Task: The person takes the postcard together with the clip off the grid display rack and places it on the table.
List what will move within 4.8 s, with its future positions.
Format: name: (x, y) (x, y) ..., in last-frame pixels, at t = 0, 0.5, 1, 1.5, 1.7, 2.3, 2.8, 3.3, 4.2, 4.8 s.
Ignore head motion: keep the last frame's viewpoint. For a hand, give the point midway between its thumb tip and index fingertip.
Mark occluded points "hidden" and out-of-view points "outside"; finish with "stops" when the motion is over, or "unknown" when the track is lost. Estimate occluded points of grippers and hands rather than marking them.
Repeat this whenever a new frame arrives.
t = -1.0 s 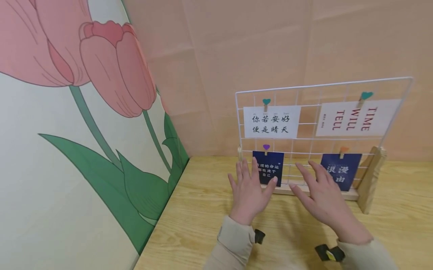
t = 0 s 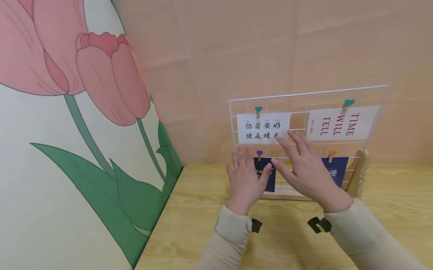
white postcard with Chinese calligraphy: (263, 128) (263, 128) (263, 128) (263, 128) (263, 128) (263, 128) (260, 130) (259, 130) (261, 132) (260, 144)
teal heart clip: (258, 112) (258, 112) (258, 112) (258, 112) (258, 112) (258, 112) (257, 112) (257, 115) (260, 109) (269, 118)
left hand: (267, 154) (265, 149) (267, 143) (262, 141) (262, 141) (255, 137) (252, 133) (249, 132) (248, 133) (249, 136)
right hand: (283, 149) (277, 134) (276, 119) (272, 113) (272, 111) (265, 110) (265, 108) (262, 110) (267, 104) (277, 111)

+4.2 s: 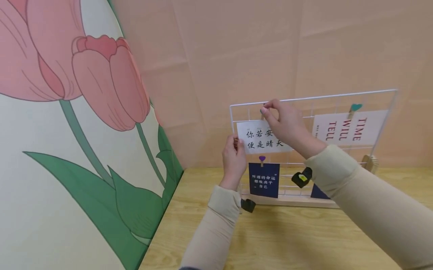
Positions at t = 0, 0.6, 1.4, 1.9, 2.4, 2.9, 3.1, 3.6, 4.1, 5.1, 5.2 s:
white postcard with Chinese calligraphy: (264, 137) (263, 150) (261, 159) (262, 168) (264, 184) (267, 197) (268, 202) (266, 212) (265, 220) (266, 237) (267, 239)
teal heart clip: (263, 113) (272, 123) (279, 135) (286, 148) (290, 162) (294, 175) (296, 181) (299, 194) (299, 205) (305, 238) (306, 239)
left hand: (250, 138) (251, 140) (249, 149) (251, 155) (258, 166) (263, 176) (264, 181) (264, 191) (266, 198) (269, 214) (269, 216)
right hand: (270, 108) (280, 115) (288, 130) (294, 144) (298, 160) (302, 173) (304, 179) (307, 191) (306, 202) (312, 236) (313, 238)

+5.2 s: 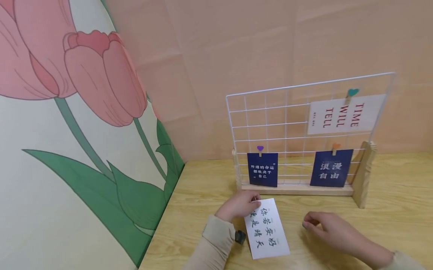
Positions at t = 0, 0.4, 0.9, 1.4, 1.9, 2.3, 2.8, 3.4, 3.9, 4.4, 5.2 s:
white postcard with Chinese calligraphy: (266, 228) (267, 235) (269, 240) (270, 245) stops
teal heart clip: (304, 227) (307, 233) (313, 242) (312, 245) (312, 243) stops
left hand: (269, 205) (268, 212) (269, 220) (272, 223) (273, 225) (278, 216) (289, 183) (295, 167) (300, 155) (306, 149) (319, 142)
right hand: (311, 225) (314, 230) (318, 239) (317, 239) (315, 236) (314, 226) (313, 192) (321, 171) (325, 159) (331, 149) (345, 118)

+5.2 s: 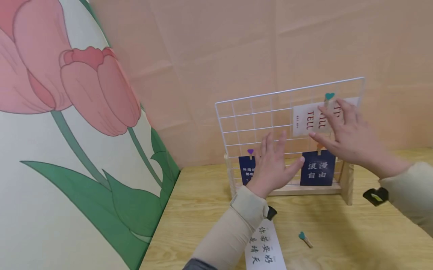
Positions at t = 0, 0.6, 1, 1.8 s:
left hand: (303, 143) (314, 141) (317, 141) (314, 137)
right hand: (325, 119) (333, 103) (336, 99) (336, 96)

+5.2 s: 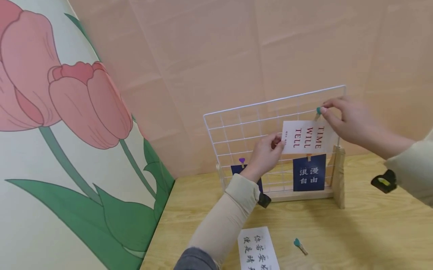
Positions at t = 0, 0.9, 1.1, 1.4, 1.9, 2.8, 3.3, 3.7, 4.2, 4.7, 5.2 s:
white TIME WILL TELL postcard: (308, 137) (292, 156) (290, 159) (287, 167) (280, 179) (269, 208) (264, 218) (263, 229) (262, 234) (263, 238) (263, 241)
teal heart clip: (318, 113) (315, 134) (312, 138) (310, 142) (308, 152) (304, 185) (303, 206) (303, 223) (299, 238) stops
left hand: (294, 141) (277, 153) (275, 156) (271, 162) (266, 170) (259, 192) (256, 200) (257, 207) (257, 211) (256, 218) (257, 220)
right hand: (329, 109) (325, 132) (322, 136) (320, 141) (318, 150) (311, 181) (311, 206) (310, 224) (310, 239) stops

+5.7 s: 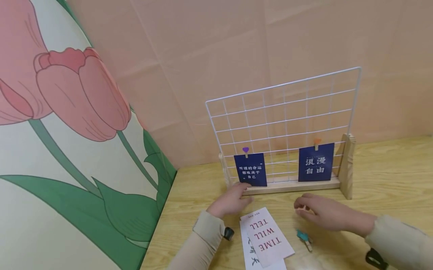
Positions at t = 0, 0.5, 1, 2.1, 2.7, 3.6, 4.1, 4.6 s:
left hand: (260, 192) (259, 173) (254, 167) (247, 164) (246, 162) (246, 163) (245, 165) (246, 167)
right hand: (302, 211) (278, 184) (266, 170) (253, 155) stops

